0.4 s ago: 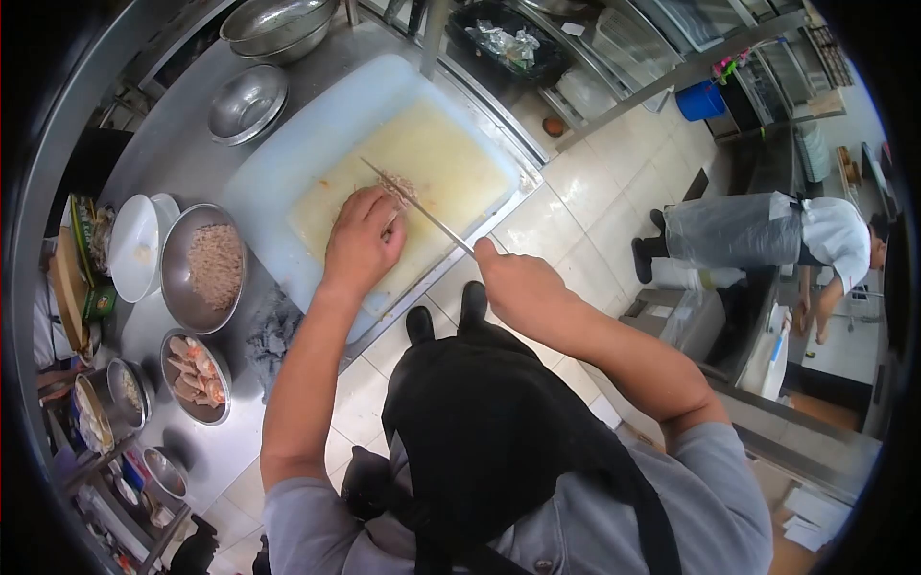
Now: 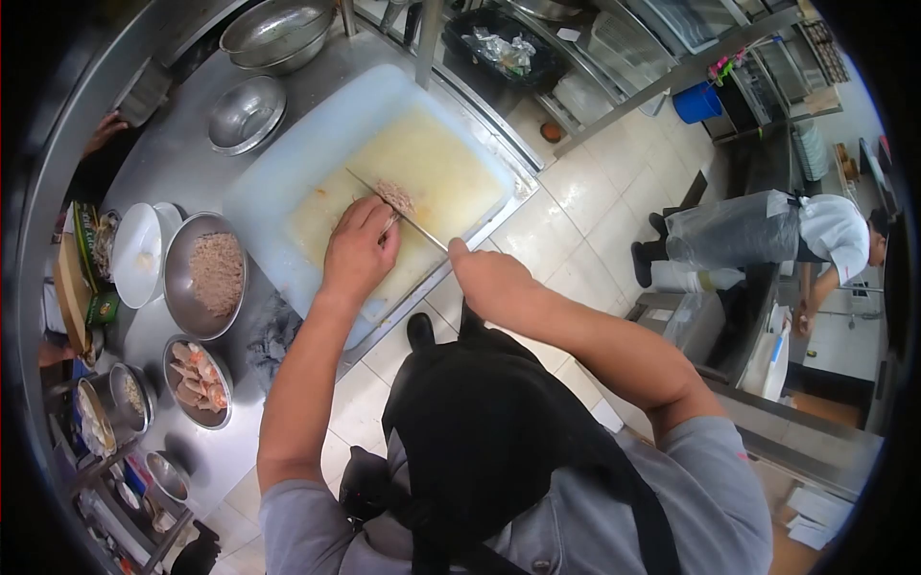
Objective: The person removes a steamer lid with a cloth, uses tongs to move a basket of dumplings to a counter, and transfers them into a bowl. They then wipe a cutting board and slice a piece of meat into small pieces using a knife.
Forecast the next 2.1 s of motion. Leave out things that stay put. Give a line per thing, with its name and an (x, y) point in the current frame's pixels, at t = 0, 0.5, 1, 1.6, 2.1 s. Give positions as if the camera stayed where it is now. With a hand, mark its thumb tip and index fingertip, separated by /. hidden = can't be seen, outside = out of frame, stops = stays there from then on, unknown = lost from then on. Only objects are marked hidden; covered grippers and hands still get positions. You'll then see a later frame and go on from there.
kitchen knife: (410, 221) (437, 245) (430, 242) (424, 239) (410, 224)
right hand: (480, 284)/(474, 264) (509, 311)/(502, 292) (508, 309)/(501, 290) (495, 304)/(491, 287) (477, 288)/(473, 270)

